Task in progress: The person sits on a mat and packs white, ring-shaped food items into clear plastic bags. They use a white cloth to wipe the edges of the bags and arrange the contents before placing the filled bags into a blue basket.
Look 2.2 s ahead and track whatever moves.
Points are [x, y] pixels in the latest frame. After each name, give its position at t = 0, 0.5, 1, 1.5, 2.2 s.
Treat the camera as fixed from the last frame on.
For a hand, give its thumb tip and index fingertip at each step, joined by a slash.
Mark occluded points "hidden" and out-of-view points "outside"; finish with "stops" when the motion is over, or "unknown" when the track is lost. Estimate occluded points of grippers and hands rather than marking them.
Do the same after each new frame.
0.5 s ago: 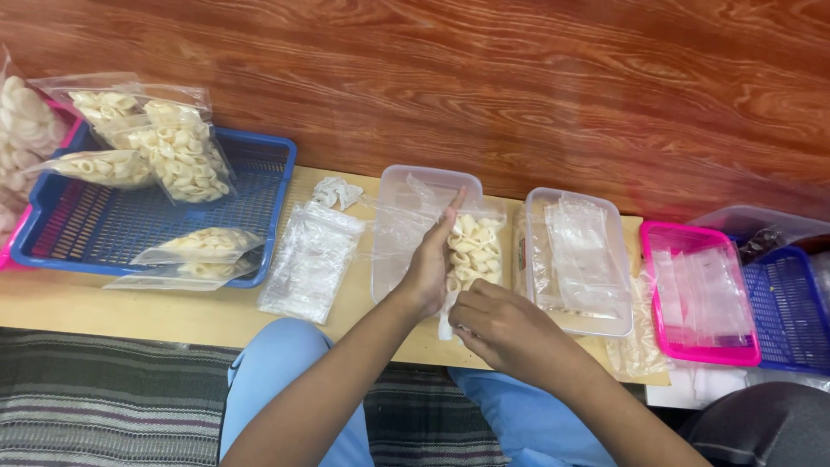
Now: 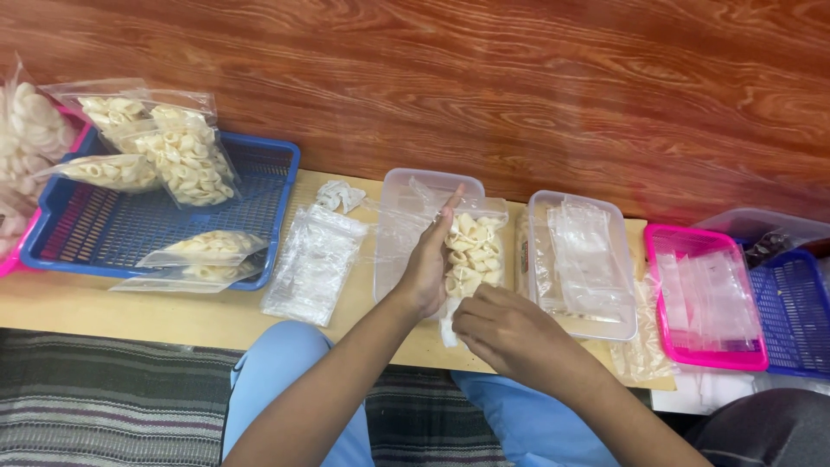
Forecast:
clear bag of ring-shaped snacks: [475, 256] [477, 272] [483, 289] [481, 301] [484, 293]
small white cloth: [450, 326] [472, 282] [511, 244] [529, 243] [538, 240]
left hand: [447, 206]/[464, 187] [460, 212]/[481, 209] [485, 236]/[508, 245] [503, 289]/[518, 258] [494, 263]/[506, 232]
right hand: [456, 332]/[458, 336] [481, 295]/[475, 292] [516, 261]/[511, 247] [531, 254]/[527, 247] [538, 256]/[530, 248]

